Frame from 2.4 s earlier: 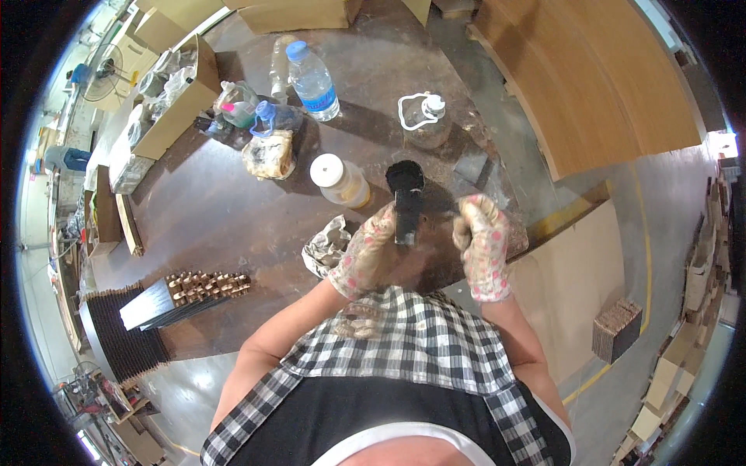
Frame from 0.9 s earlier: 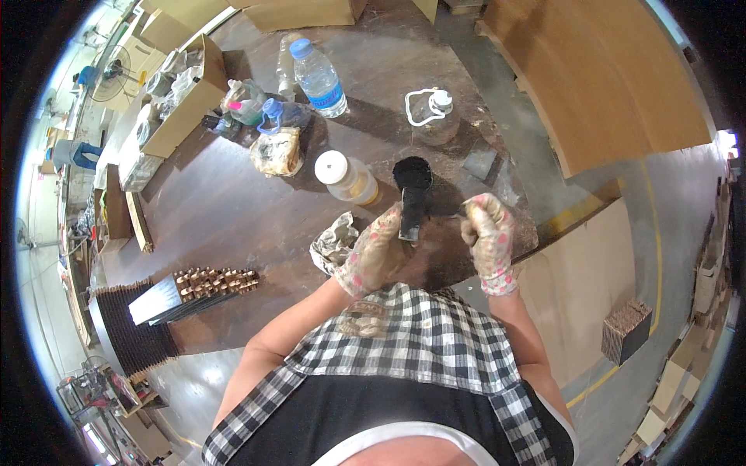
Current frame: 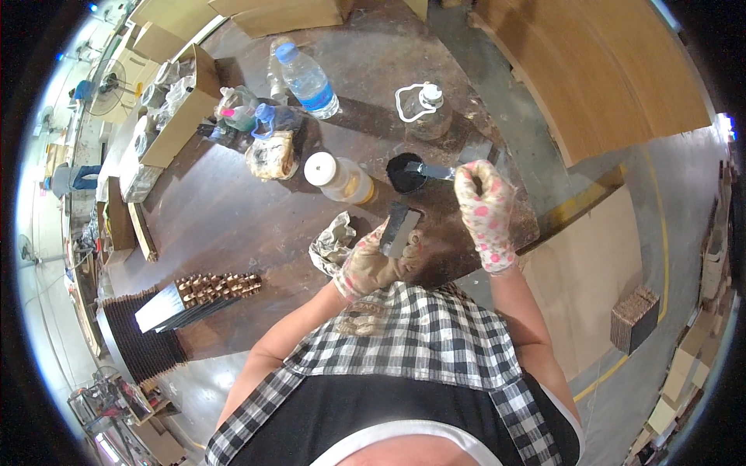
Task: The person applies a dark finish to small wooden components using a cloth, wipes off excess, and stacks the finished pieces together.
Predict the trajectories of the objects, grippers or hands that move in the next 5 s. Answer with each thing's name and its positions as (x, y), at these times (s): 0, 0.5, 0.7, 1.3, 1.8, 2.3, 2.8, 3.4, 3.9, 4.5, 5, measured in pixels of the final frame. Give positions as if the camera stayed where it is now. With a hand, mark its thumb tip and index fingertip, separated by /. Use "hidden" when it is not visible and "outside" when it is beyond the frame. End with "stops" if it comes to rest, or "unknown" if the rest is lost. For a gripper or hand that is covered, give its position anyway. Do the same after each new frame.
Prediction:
black-faced applicator block: (400, 230) (399, 236) (383, 244) (330, 279) (335, 255) (338, 267) (305, 308) (292, 283) (291, 286) (286, 292) (275, 312)
stained white cloth: (332, 243) (332, 243) (332, 243) (332, 243) (332, 243) (332, 243) (334, 251) (327, 275) (328, 261) (320, 256) (294, 310)
clear bottle with white handle: (427, 112) (427, 112) (427, 112) (427, 112) (420, 111) (367, 196) (333, 218) stops
small metal spatula: (432, 171) (411, 164) (411, 164) (411, 164) (411, 164) hidden hidden hidden hidden hidden hidden
left hand: (383, 228)/(409, 220) (383, 230)/(408, 216) (363, 240)/(389, 224) (314, 284)/(334, 262) (319, 258)/(339, 241) (323, 270)/(337, 252) (288, 311)/(305, 290) (278, 288)/(292, 267) (278, 288)/(291, 269) (268, 297)/(282, 267) (262, 318)/(278, 285)
right hand: (459, 170)/(461, 177) (442, 183)/(443, 180) (422, 206)/(419, 202) (382, 125)/(392, 83) (444, 91)/(443, 68) (406, 188)/(395, 173) (341, 238)/(345, 230) (339, 241)/(340, 232) (339, 262)/(342, 248) (333, 243)/(324, 222) (307, 289)/(299, 268)

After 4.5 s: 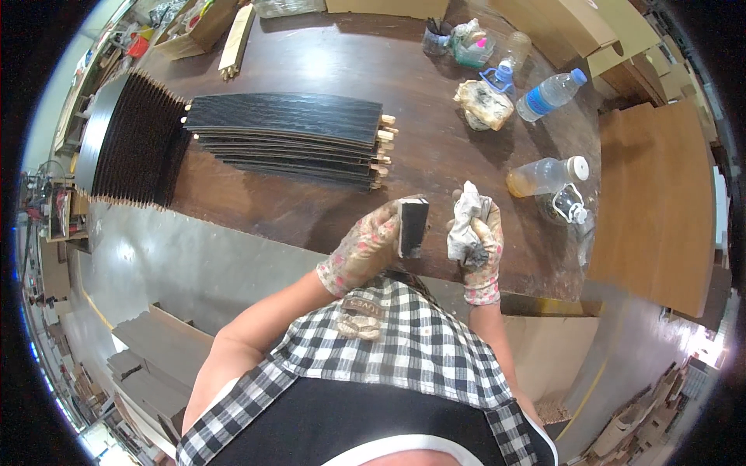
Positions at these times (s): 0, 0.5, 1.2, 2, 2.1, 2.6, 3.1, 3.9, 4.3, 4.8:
black-faced applicator block: (411, 228) (380, 240) (325, 236) (497, 126) (525, 132) (245, 59) (263, 60) (204, 85) (212, 79) (206, 84)
stained white cloth: (466, 221) (409, 252) (307, 290) (451, 163) (466, 170) (171, 106) (206, 112) (154, 110) (153, 108) (147, 117)
black wooden slat with dowels: (286, 114) (286, 114) (286, 114) (286, 114) (286, 114) (230, 114) (231, 119) (250, 114) stops
left hand: (398, 218)/(417, 202) (369, 235)/(399, 215) (276, 228)/(346, 213) (255, 122)/(262, 43) (188, 106)/(214, 51) (187, 144)/(206, 96) (190, 146)/(213, 99) (206, 113)/(209, 109) (205, 116)/(209, 112) (201, 117)/(205, 112)
right hand: (474, 219)/(475, 196) (424, 243)/(435, 216) (347, 245)/(335, 216) (501, 140)/(475, 122) (526, 151)/(501, 128) (240, 57)/(264, 39) (260, 63)/(280, 49) (206, 89)/(212, 74) (212, 85)/(218, 69) (203, 90)/(217, 76)

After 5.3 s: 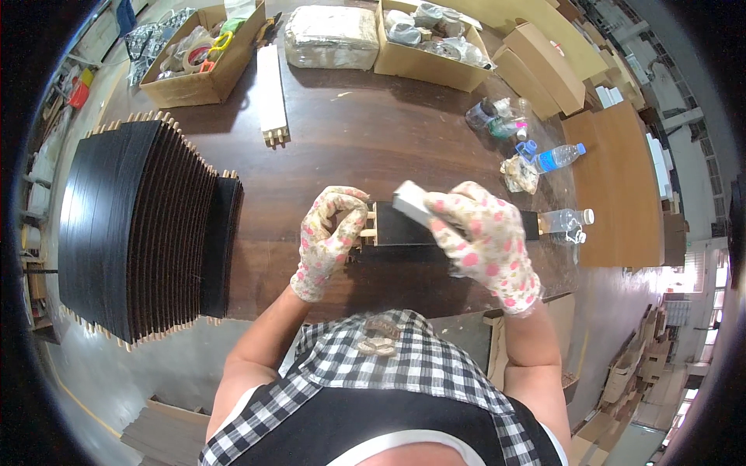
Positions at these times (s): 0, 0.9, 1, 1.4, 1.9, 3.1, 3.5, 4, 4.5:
black-faced applicator block: (415, 204) (470, 209) (510, 214) (513, 209) (472, 210) (552, 246) (539, 191) (475, 248) (534, 245)
stained white cloth: (456, 269) (498, 266) (502, 266) (516, 264) hidden (541, 274) (538, 229) (535, 257) (530, 290)
left hand: (361, 216)/(362, 211) (353, 214)/(357, 215) (353, 213)/(356, 214) (351, 214)/(355, 214) (353, 211)/(356, 212) (341, 208)/(344, 207) (328, 215)/(329, 211) (333, 210)/(336, 209) (326, 209)/(327, 211)
right hand: (433, 222)/(437, 206) (485, 227)/(487, 215) (520, 228)/(525, 218) (520, 220)/(525, 212) (484, 226)/(487, 216) (550, 254)/(558, 246) (545, 204)/(548, 195) (485, 269)/(492, 254) (536, 262)/(545, 250)

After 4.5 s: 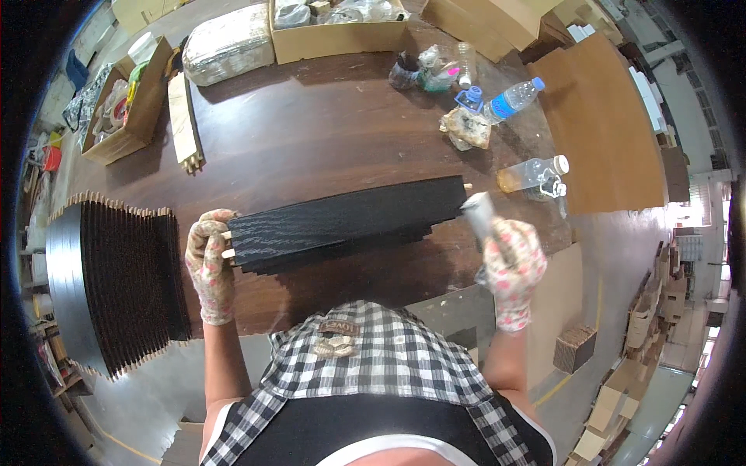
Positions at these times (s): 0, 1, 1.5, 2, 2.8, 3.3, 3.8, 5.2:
black-faced applicator block: (480, 217) hidden hidden hidden hidden hidden hidden (277, 201)
stained white cloth: (483, 275) (405, 214) (349, 238) (388, 236) (472, 195) (424, 175) (476, 202) (346, 218)
black wooden slat with dowels: (352, 216) (341, 216) (337, 224) (349, 221) (364, 213) (380, 208) (388, 205) (338, 213)
left hand: (215, 233)/(222, 233) (238, 230)/(241, 231) (252, 231)/(254, 231) (253, 229)/(255, 229) (293, 243)/(259, 179) (306, 242)/(305, 190) (291, 244)/(310, 203) (354, 282)/(368, 256)
right hand: (487, 238)/(495, 221) (418, 170)/(405, 142) (350, 218)/(338, 180) (398, 194)/(396, 158) (494, 192)/(493, 166) (443, 193)/(430, 173) (488, 188)/(482, 181) (308, 202)/(289, 173)

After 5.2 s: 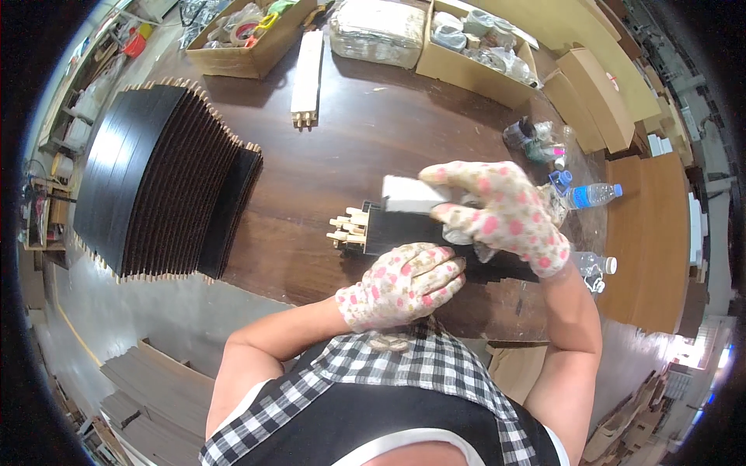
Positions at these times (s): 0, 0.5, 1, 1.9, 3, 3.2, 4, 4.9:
black-faced applicator block: (413, 196) (571, 236) (378, 250) (487, 176) (589, 204) (615, 237) (517, 203) (491, 199)
stained white cloth: (469, 239) (588, 276) (555, 263) (477, 234) (554, 237) (578, 262) (490, 240) (474, 237)
black wooden slat with dowels: (449, 231) (463, 238) (461, 238) (452, 241) (501, 258) (453, 252) (346, 290) (243, 223)
left hand: (434, 295)/(458, 277) (428, 289)/(451, 272) (353, 211)/(360, 206) (359, 219)/(365, 213) (439, 260)/(460, 209) (403, 232)/(425, 190) (361, 298)/(378, 286) (235, 268)/(222, 234)
right hand: (444, 211)/(434, 178) (581, 250)/(581, 228) (410, 270)/(404, 240) (487, 197)/(514, 157) (583, 230)/(614, 212) (603, 246)/(625, 232) (512, 218)/(524, 200) (490, 213)/(492, 196)

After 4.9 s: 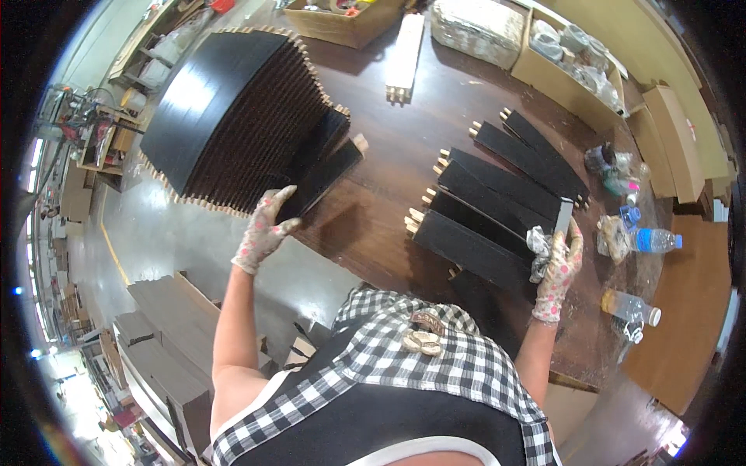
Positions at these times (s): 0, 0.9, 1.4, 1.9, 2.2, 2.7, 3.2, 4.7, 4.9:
black-faced applicator block: (564, 218) (576, 239) (600, 300) (609, 336) (620, 319) (566, 280) (565, 290) (495, 236) (452, 216)
stained white cloth: (540, 252) (547, 272) (565, 318) (573, 348) (580, 335) (540, 314) (538, 320) (490, 299) (459, 285)
black wooden slat with dowels: (321, 178) (320, 151) (318, 169) stops
black wooden slat with dowels: (487, 309) (487, 309) (487, 309) (486, 331) (510, 202) (507, 120) stops
black wooden slat with dowels: (476, 253) (476, 253) (476, 253) (476, 253) (476, 253) (482, 262) (477, 259) (483, 254) (503, 270)
left hand: (299, 222)/(294, 187) (306, 179)/(296, 158) (448, 313)/(476, 311) (456, 324)/(487, 311) (482, 211)/(513, 182) (431, 259)/(465, 226) (451, 277)/(484, 239) (423, 226)/(423, 216) (429, 224)/(428, 215)
right hand: (560, 231)/(565, 216) (569, 255)/(579, 238) (591, 311)/(596, 302) (600, 346)/(603, 337) (609, 334)/(612, 323) (561, 299)/(578, 284) (557, 307)/(572, 291) (504, 258)/(513, 244) (458, 236)/(466, 220)

